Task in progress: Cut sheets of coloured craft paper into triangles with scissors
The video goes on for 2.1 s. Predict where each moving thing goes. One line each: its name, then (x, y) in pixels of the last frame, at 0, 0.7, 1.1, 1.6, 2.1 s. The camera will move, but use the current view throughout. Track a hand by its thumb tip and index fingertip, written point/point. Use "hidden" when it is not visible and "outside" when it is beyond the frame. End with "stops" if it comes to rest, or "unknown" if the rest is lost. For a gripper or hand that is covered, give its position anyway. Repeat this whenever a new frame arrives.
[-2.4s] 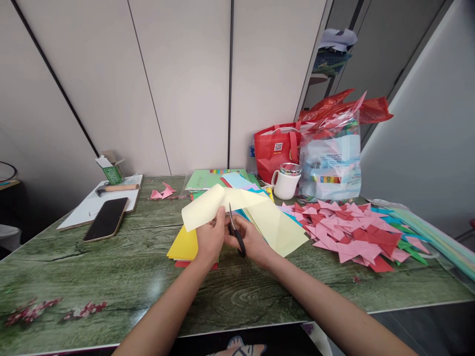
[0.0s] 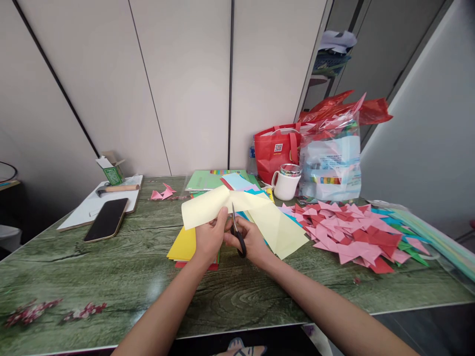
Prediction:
left hand: (227, 209)/(225, 206) (227, 210)/(225, 205) (224, 206)/(221, 197) (220, 206)/(218, 199) (221, 207)/(220, 201)

